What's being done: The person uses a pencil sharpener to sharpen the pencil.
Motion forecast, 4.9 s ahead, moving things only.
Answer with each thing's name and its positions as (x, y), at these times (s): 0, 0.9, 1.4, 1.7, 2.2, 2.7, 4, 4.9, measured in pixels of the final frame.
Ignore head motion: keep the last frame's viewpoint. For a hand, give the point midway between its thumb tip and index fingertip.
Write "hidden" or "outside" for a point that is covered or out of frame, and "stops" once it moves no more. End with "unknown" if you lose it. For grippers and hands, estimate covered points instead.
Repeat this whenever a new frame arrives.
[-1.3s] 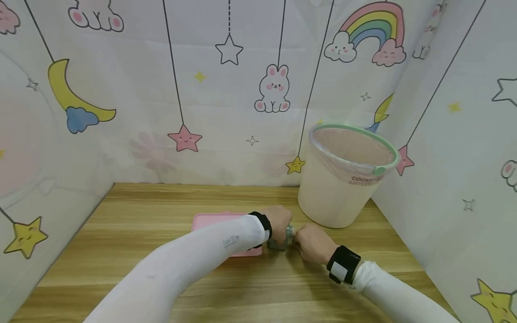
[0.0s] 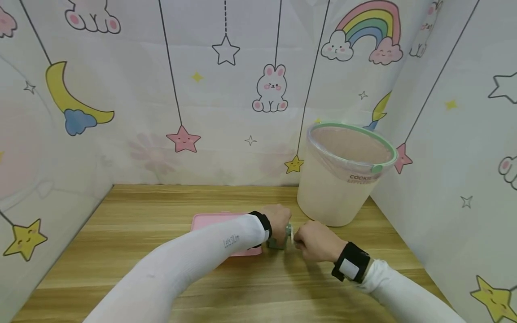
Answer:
right hand: (297, 243) (297, 233) (297, 228) (296, 227) (296, 225) (293, 219) (294, 232) (292, 245)

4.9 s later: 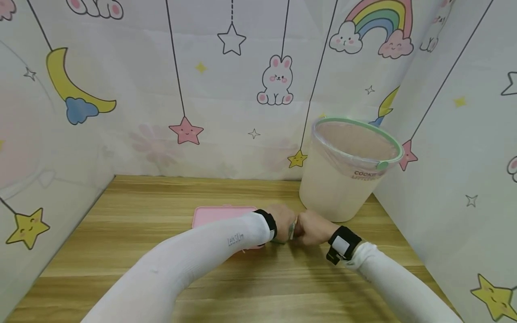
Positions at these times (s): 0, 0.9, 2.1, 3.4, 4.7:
right hand: (293, 240) (296, 231) (296, 217) (296, 224) (293, 241)

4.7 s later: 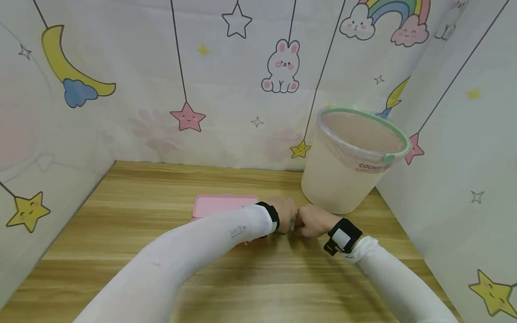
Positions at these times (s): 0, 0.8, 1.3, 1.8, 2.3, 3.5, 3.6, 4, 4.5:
right hand: (293, 231) (298, 228) (298, 218) (294, 207) (292, 206) (296, 222) (295, 223) (294, 231) (297, 232)

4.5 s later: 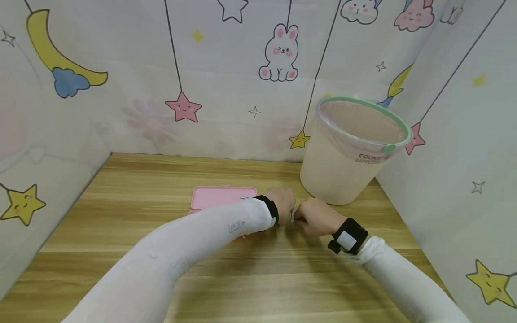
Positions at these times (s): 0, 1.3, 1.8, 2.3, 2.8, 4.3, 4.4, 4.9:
green hand-crank pencil sharpener: (292, 214) (294, 209) (293, 206) (293, 204) (293, 203) (292, 213) stops
right hand: (295, 223) (296, 213) (295, 205) (295, 200) (295, 199) (297, 221) stops

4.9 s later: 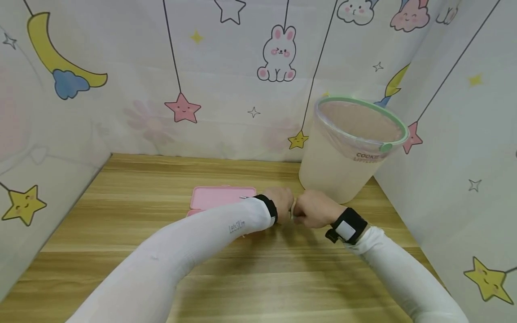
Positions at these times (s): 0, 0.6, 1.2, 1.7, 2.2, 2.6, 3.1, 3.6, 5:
right hand: (297, 219) (296, 212) (294, 196) (291, 202) (292, 214) (289, 218) (294, 220) (294, 214) (297, 209)

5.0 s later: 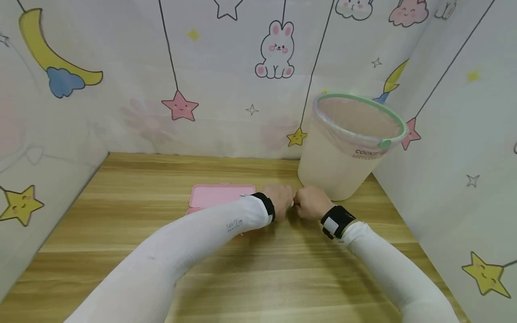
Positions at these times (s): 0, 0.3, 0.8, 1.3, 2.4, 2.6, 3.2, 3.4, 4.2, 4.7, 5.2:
green hand-crank pencil sharpener: (291, 205) (290, 208) (290, 209) (291, 205) (291, 206) (291, 205) (277, 203) (273, 202) stops
dark pencil: (245, 195) (245, 195) (245, 195) (245, 195) (245, 195) (245, 195) (245, 195) (245, 195) (258, 198) stops
left hand: (279, 207) (277, 208) (279, 208) (277, 209) (279, 205) (278, 206) (257, 184) (245, 193) (251, 202) stops
right hand: (296, 206) (293, 213) (294, 217) (294, 208) (292, 212) (290, 213) (271, 199) (263, 201) stops

